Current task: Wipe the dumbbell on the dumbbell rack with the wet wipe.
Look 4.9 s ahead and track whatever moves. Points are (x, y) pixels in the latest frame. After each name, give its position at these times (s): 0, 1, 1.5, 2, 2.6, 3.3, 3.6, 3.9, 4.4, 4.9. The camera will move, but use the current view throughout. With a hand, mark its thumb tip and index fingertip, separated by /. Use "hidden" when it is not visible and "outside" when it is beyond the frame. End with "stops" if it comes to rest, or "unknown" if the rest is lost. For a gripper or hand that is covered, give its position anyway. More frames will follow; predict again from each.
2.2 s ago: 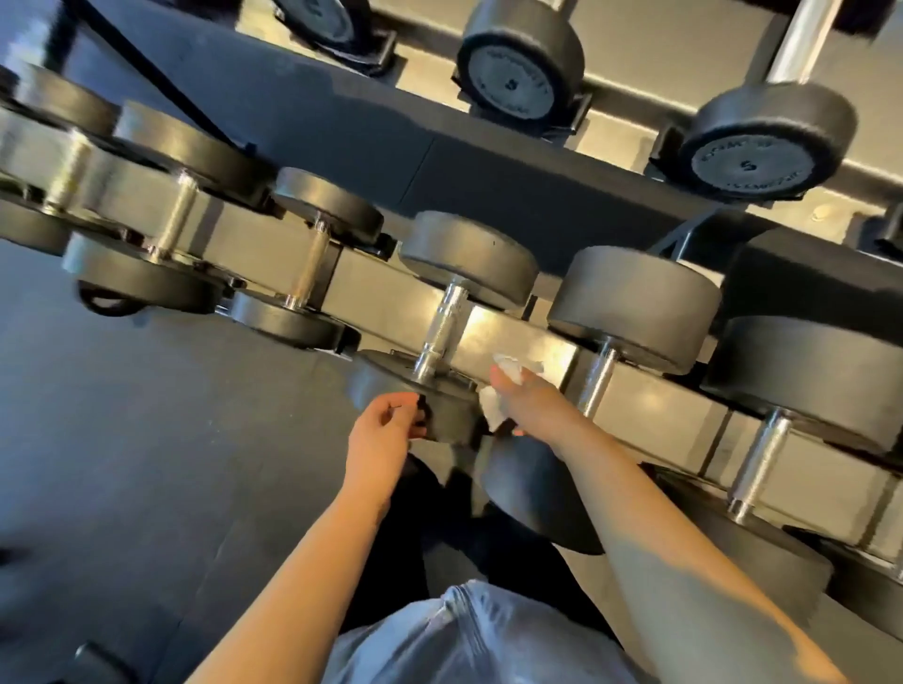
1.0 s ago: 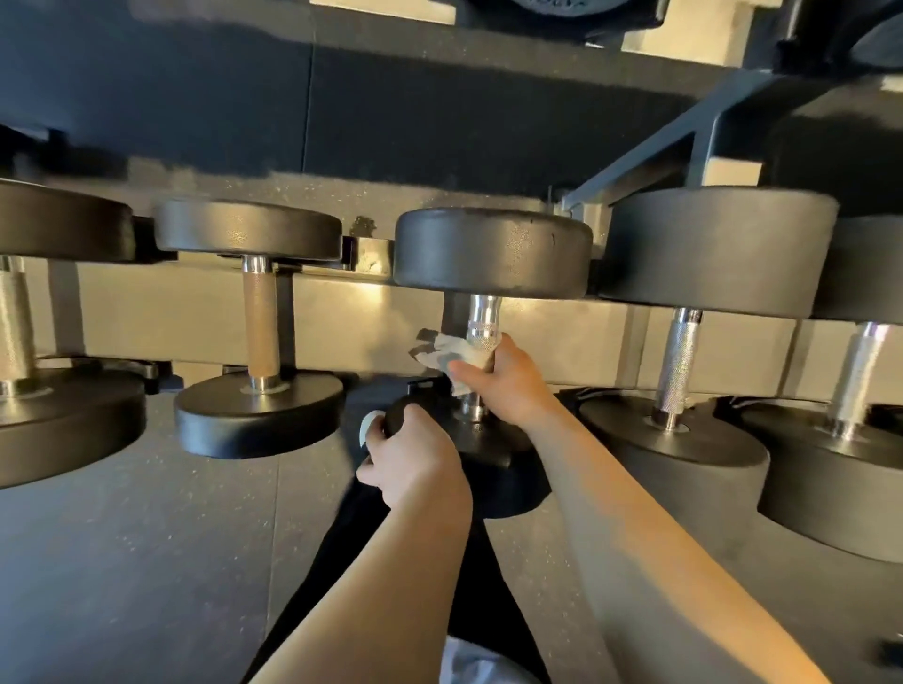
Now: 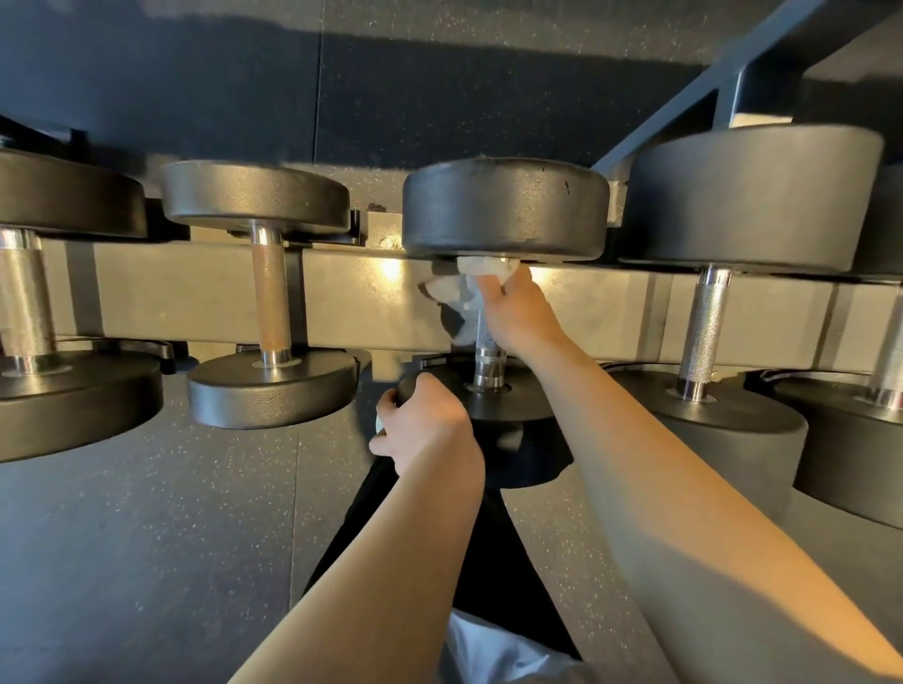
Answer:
white wet wipe: (471, 283) (463, 289) (466, 289) (492, 290) (484, 278) (480, 299) (491, 279) (462, 295) (490, 279) (463, 275)
right hand: (483, 270)/(493, 278) (470, 268)/(484, 270) (463, 264)/(471, 274) (471, 331)/(481, 282) (480, 283)/(496, 281) (492, 287)/(491, 281) (489, 270)/(477, 283) (488, 285)/(498, 276) (501, 279)/(484, 292) (494, 262)/(493, 263)

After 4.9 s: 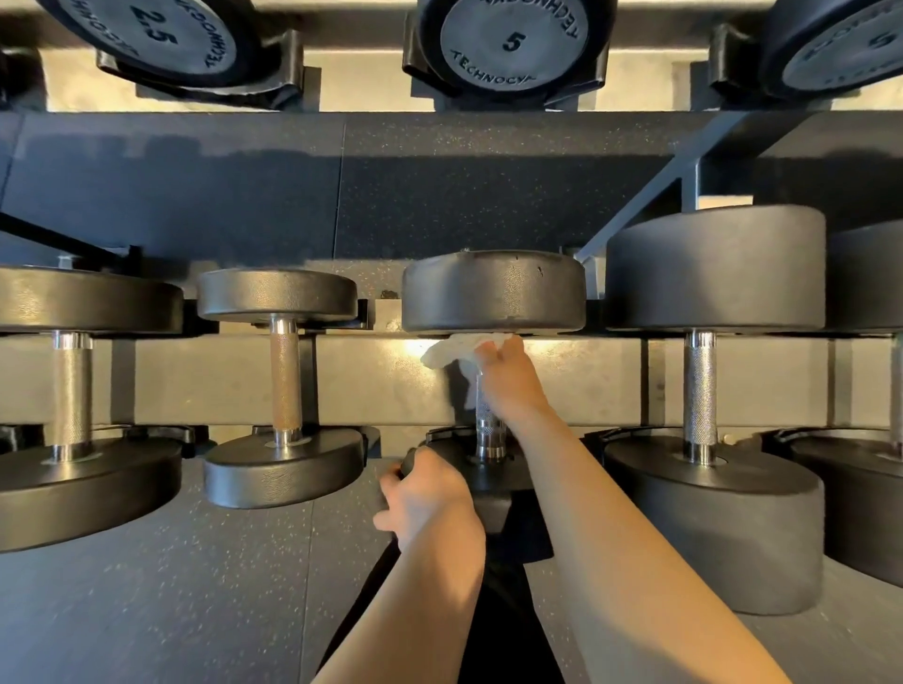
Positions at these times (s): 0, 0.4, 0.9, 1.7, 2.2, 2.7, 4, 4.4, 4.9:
white wet wipe: (460, 351) (484, 357) (485, 426) (458, 441) (463, 434) (466, 433) (119, 498) outside (274, 402)
left hand: (414, 458)/(399, 466) (415, 459)/(400, 466) (416, 458)/(396, 466) (416, 456)/(400, 466) (417, 460)/(400, 466) (418, 462)/(403, 465) (122, 501)/(100, 488) outside (103, 477)/(105, 466)
right hand: (487, 338)/(488, 339) (487, 346)/(480, 355) (477, 424)/(473, 397) (490, 467)/(487, 479) (496, 460)/(501, 477) (503, 462)/(523, 487) (82, 529)/(139, 495) outside (294, 390)/(306, 390)

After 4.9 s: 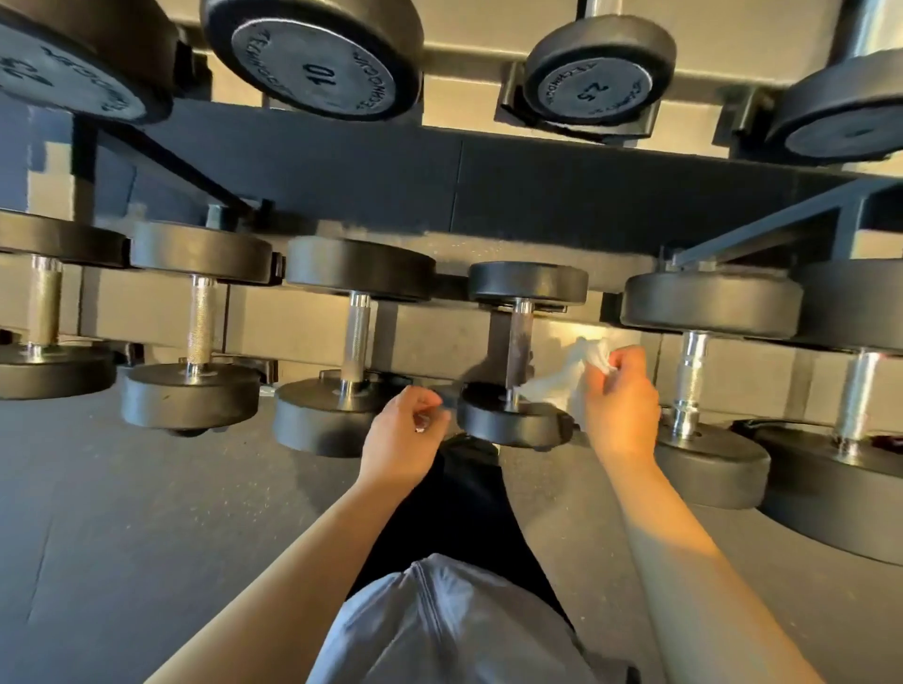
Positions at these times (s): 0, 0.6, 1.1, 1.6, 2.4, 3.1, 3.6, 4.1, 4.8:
white wet wipe: (576, 371) (510, 380) (520, 341) (514, 354) (520, 348) (517, 381) (533, 312) (521, 306) (530, 310)
left hand: (447, 411)/(440, 402) (463, 391)/(466, 397) (464, 393)/(461, 397) (465, 393)/(459, 397) stops
right hand: (599, 364)/(605, 365) (515, 385)/(504, 388) (522, 336)/(537, 321) (518, 337)/(530, 338) (528, 341)/(540, 339) (527, 374)/(525, 372) (534, 311)/(537, 305) (508, 313)/(507, 310) (531, 317)/(528, 308)

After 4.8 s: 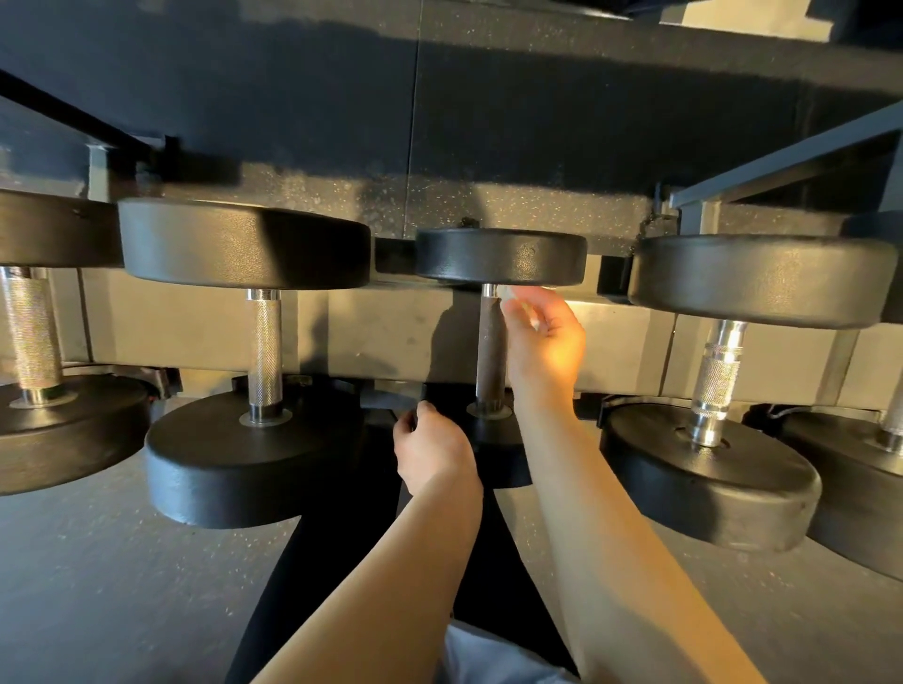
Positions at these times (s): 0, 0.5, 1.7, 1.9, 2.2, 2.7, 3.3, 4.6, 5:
white wet wipe: (508, 295) (495, 382) (515, 377) (515, 374) (468, 403) (371, 401) (247, 398) (258, 393) (269, 404)
left hand: (418, 407)/(411, 407) (417, 407)/(415, 407) (418, 409)/(412, 407) (419, 407)/(409, 407) (421, 408)/(413, 408) (397, 419)/(409, 428) (120, 495)/(147, 424) (178, 412)/(195, 415) (177, 411)/(191, 415)
right hand: (509, 304)/(505, 293) (490, 405)/(475, 410) (523, 400)/(497, 407) (517, 403)/(498, 413) (486, 414)/(449, 411) (469, 409)/(475, 418) (243, 422)/(238, 422) (257, 421)/(247, 436) (263, 405)/(274, 417)

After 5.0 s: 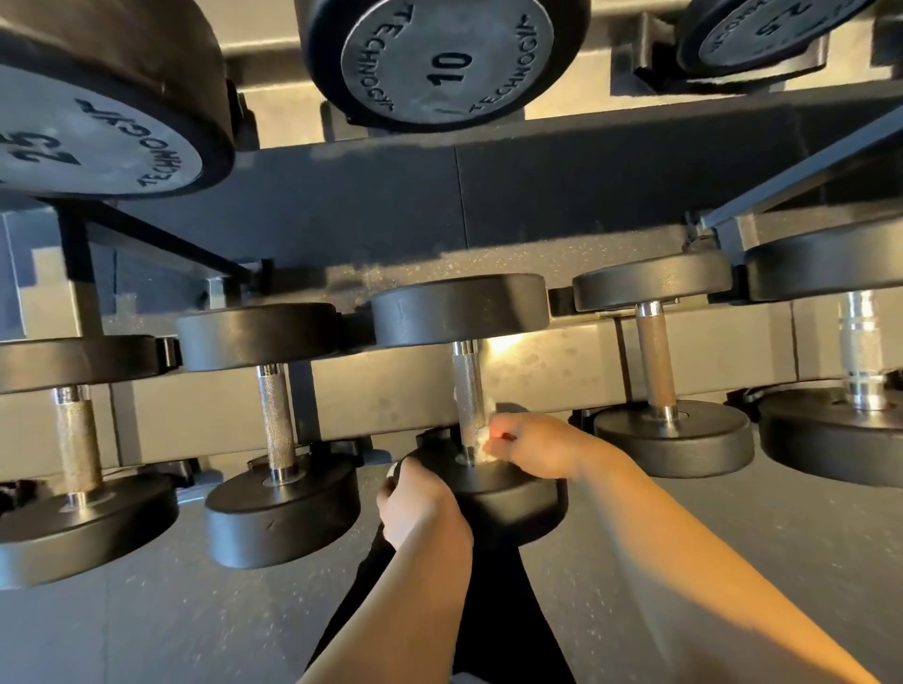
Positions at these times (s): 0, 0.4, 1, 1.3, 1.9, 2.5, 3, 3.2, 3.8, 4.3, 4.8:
white wet wipe: (485, 440) (454, 437) (485, 426) (473, 412) (475, 376) (457, 365) (457, 358) (475, 351) (453, 348) (464, 351) (435, 358)
left hand: (407, 462)/(400, 470) (404, 467)/(389, 470) (404, 468)/(391, 473) (403, 468)/(390, 474) (401, 469)/(392, 475) (402, 469)/(391, 473) (402, 469)/(387, 477) (402, 468)/(389, 474) (402, 471)/(389, 477) (402, 469)/(388, 473) (350, 490)/(352, 467)
right hand: (483, 441)/(490, 451) (471, 434)/(451, 435) (497, 444)/(485, 440) (484, 428)/(462, 407) (471, 380)/(484, 393) (457, 362)/(448, 365) (448, 346)/(467, 353) (448, 342)/(477, 345) (460, 349)/(458, 354) (462, 344)/(465, 358) (465, 376)/(431, 341)

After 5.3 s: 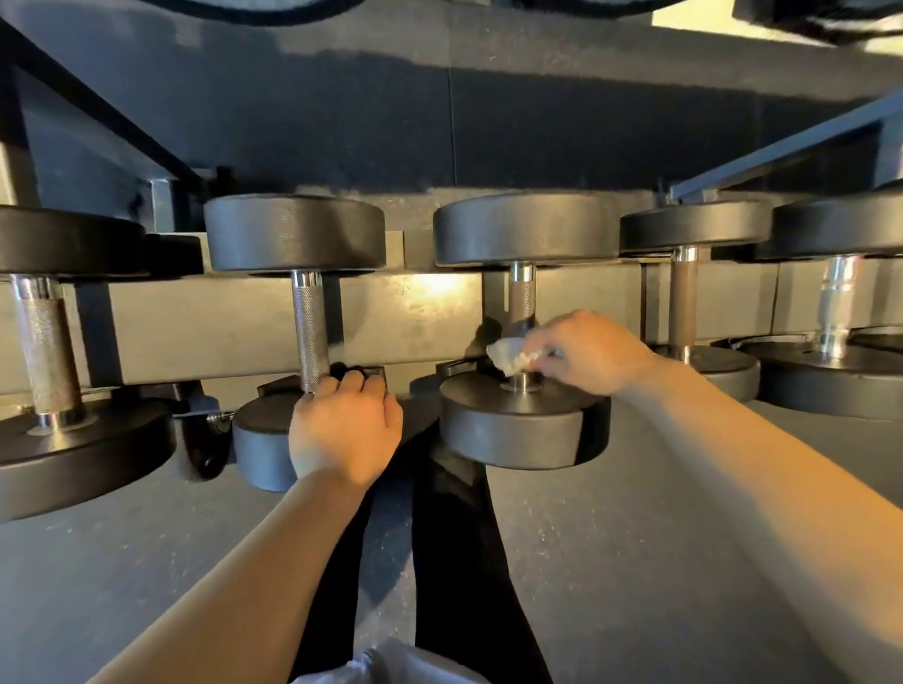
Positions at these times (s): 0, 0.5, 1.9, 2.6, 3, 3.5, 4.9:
white wet wipe: (509, 354) (494, 283) (185, 451) (261, 389) (325, 383) hidden hidden
left hand: (376, 400)/(363, 416) (376, 402)/(362, 412) (177, 419)/(188, 407) (210, 403)/(222, 380) (272, 396)/(255, 400) (264, 397)/(253, 386) (267, 397)/(266, 390)
right hand: (530, 361)/(517, 354) (509, 311)/(495, 287) (134, 436)/(179, 414) (268, 377)/(268, 360) (305, 375)/(320, 399) (296, 387)/(288, 385) (324, 397)/(298, 399)

